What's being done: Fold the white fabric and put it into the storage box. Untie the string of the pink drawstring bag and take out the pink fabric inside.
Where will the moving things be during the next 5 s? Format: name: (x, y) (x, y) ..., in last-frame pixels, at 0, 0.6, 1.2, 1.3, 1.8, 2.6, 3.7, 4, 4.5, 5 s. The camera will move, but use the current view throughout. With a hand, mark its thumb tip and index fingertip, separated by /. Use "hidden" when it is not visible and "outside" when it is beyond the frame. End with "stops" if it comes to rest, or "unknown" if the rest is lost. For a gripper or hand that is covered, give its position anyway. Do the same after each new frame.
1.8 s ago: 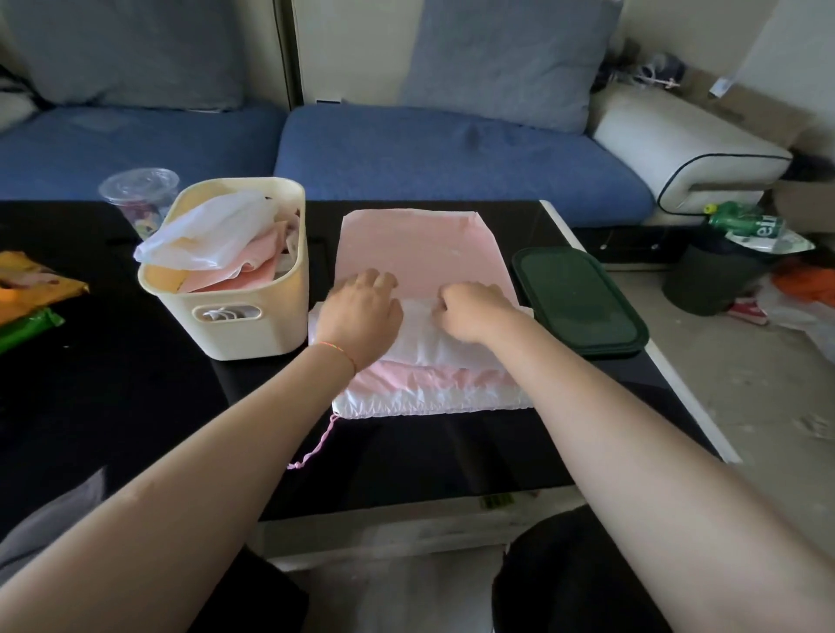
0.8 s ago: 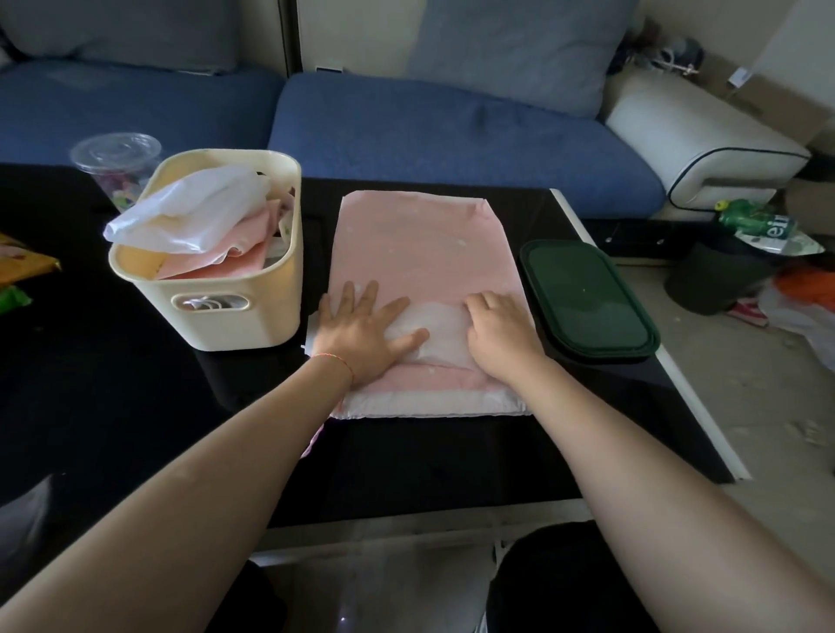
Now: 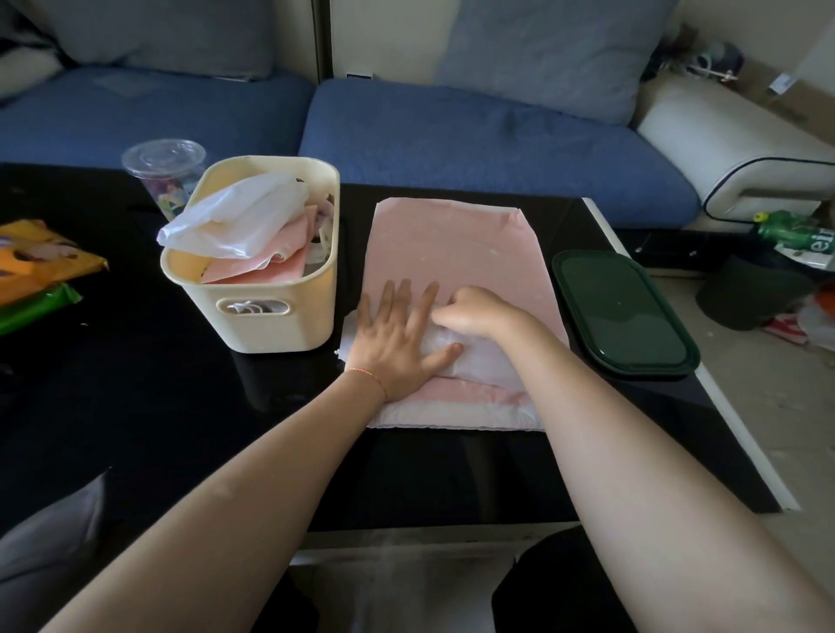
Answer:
white fabric: (450, 347) (490, 274) (421, 291) (421, 275) (449, 251) (311, 201) (249, 229) (257, 226) (269, 242) (234, 222)
left hand: (457, 344)/(432, 281) (458, 224)/(458, 240) (397, 181)/(365, 113) (392, 179)/(386, 110) (413, 184)/(396, 179) (233, 221)/(232, 221) (266, 163)/(286, 164) (286, 217)/(283, 180) (301, 249)/(291, 212) (378, 174)/(380, 168)
right hand: (437, 314)/(448, 321) (506, 246)/(502, 240) (438, 230)/(444, 165) (432, 224)/(449, 221) (451, 133)/(461, 154) (333, 173)/(336, 149) (276, 219)/(287, 216) (337, 212)/(320, 202) (324, 197)/(319, 207) (423, 249)/(421, 264)

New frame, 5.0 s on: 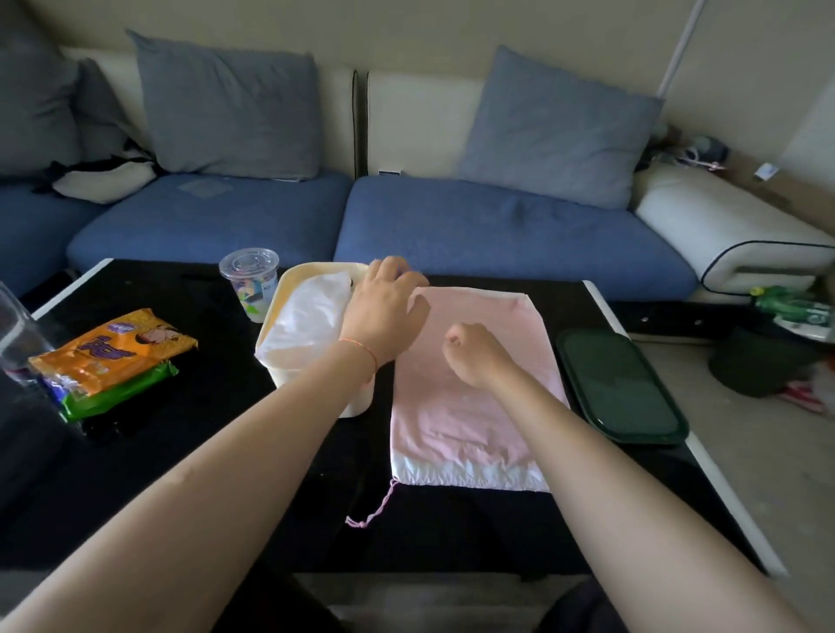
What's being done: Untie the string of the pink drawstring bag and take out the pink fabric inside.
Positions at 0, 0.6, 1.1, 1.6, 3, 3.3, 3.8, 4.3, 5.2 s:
pink drawstring bag: (470, 389) (473, 364) (472, 347) (472, 344) (466, 376) (470, 387) (467, 382) (465, 382) (469, 375)
left hand: (418, 292)/(419, 283) (450, 489)/(447, 408) (396, 422)/(393, 409) (411, 405)/(411, 429) (322, 434)/(321, 445) (425, 422)/(410, 447) (410, 420)/(396, 440) (401, 439)/(371, 464) (393, 424)/(381, 443)
right hand: (450, 339)/(448, 350) (476, 480)/(473, 420) (474, 424)/(508, 385) (544, 420)/(563, 420) (598, 430)/(602, 446) (546, 426)/(552, 439) (553, 443)/(560, 461) (558, 434)/(568, 451) (568, 417)/(579, 431)

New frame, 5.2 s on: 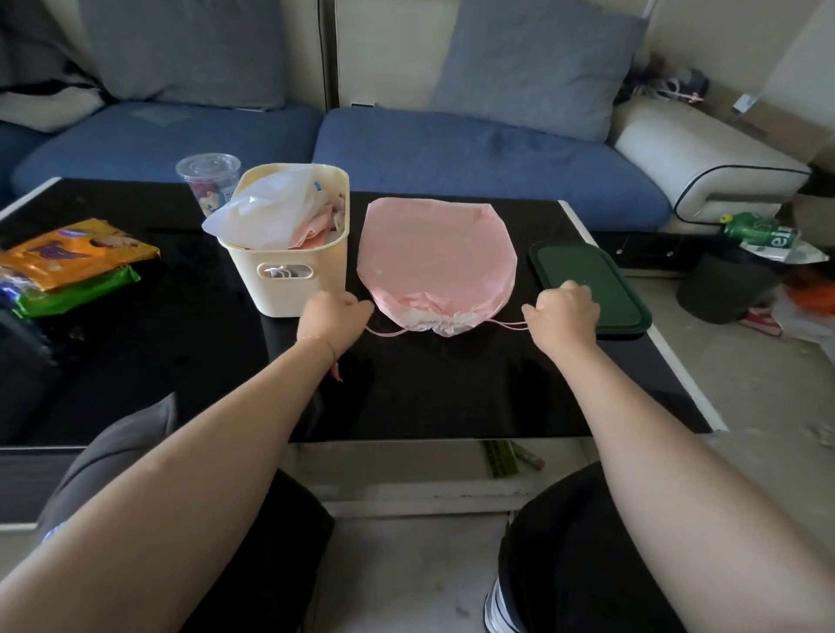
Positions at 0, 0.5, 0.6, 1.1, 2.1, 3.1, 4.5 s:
pink drawstring bag: (436, 262) (436, 259) (435, 266) (430, 274) (435, 271) (434, 264) (427, 284)
left hand: (361, 311)/(349, 325) (428, 279)/(419, 302) (424, 282)/(409, 303) (382, 302)/(371, 315) (397, 264)/(389, 269) (434, 286)/(442, 302) (444, 330)/(442, 355)
right hand: (533, 303)/(544, 316) (449, 283)/(480, 299) (446, 297)/(477, 311) (462, 315)/(474, 327) (448, 280)/(443, 287) (462, 327)/(463, 302) (499, 285)/(488, 271)

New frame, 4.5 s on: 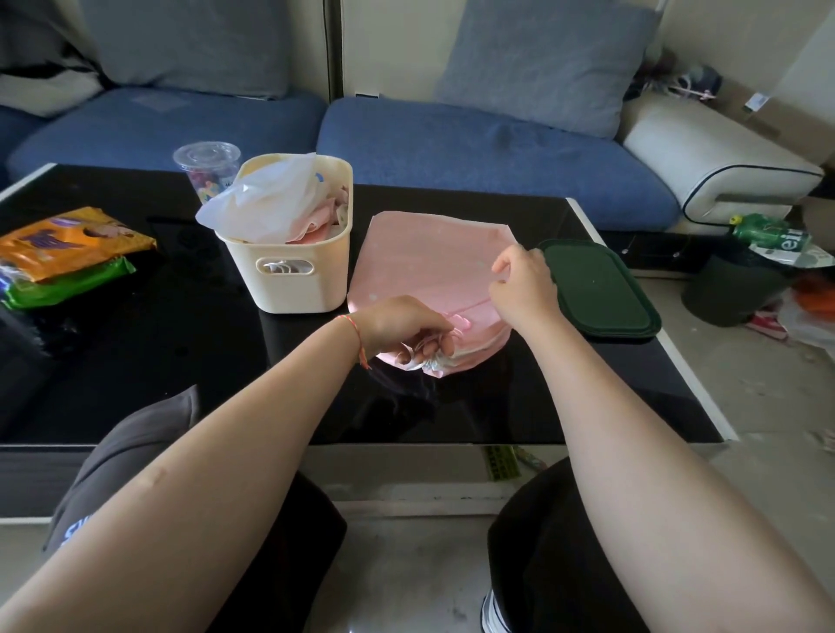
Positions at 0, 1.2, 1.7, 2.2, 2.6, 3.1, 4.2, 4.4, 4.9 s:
pink drawstring bag: (432, 282) (440, 265) (441, 263) (440, 264) (440, 263) (439, 263) (436, 269) (435, 267) (441, 262)
left hand: (449, 331)/(447, 356) (437, 304)/(441, 319) (439, 307)/(440, 312) (438, 308)/(439, 310) (441, 321)/(445, 316) (423, 309)/(435, 304) (411, 300)/(420, 309) (413, 300)/(420, 311) (410, 282)/(420, 287)
right hand: (506, 285)/(495, 270) (453, 307)/(448, 302) (443, 315)/(446, 303) (448, 331)/(439, 347) (449, 337)/(445, 343) (448, 322)/(443, 328) (524, 274)/(525, 280) (532, 260)/(507, 257) (458, 330)/(463, 325)

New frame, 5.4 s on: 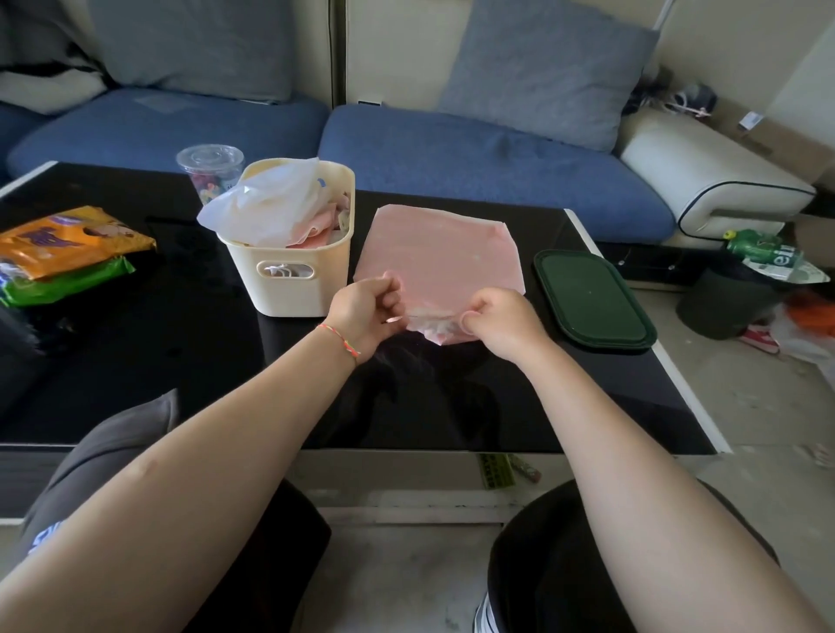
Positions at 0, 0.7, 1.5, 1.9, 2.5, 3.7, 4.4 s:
left hand: (394, 282)/(397, 287) (392, 333)/(381, 347) (440, 327)/(444, 341) (438, 305)/(436, 325) (451, 310)/(460, 324) (429, 316)/(434, 323) (439, 321)/(439, 317)
right hand: (465, 317)/(464, 318) (477, 327)/(466, 332) (485, 316)/(470, 316) (476, 321)/(467, 322) (466, 316)/(469, 331) (466, 323)/(467, 314) (445, 314)/(443, 311)

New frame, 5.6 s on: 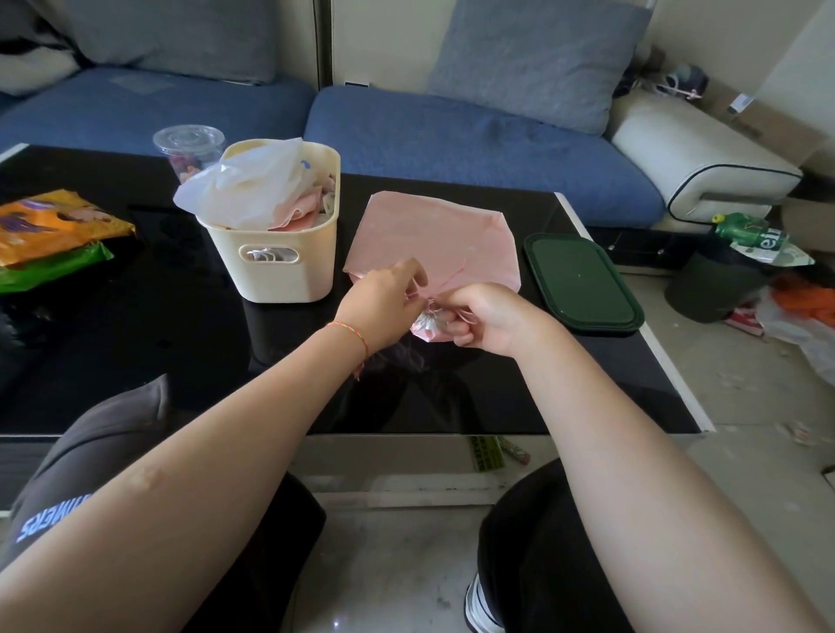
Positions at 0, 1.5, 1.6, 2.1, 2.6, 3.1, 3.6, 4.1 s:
pink drawstring bag: (433, 252) (441, 253) (440, 253) (457, 281) (445, 316) (447, 323) (439, 330) (440, 333)
left hand: (420, 296)/(419, 284) (373, 300)/(351, 310) (378, 303)/(360, 305) (395, 291)/(383, 285) (370, 298)/(361, 309) (405, 307)/(405, 274) (442, 357)/(444, 306) (440, 354)/(436, 306)
right hand: (436, 305)/(435, 312) (480, 294)/(477, 303) (461, 296)/(468, 293) (496, 275)/(489, 285) (479, 297)/(503, 297) (486, 326)/(501, 329) (463, 313)/(472, 300) (454, 330)/(473, 305)

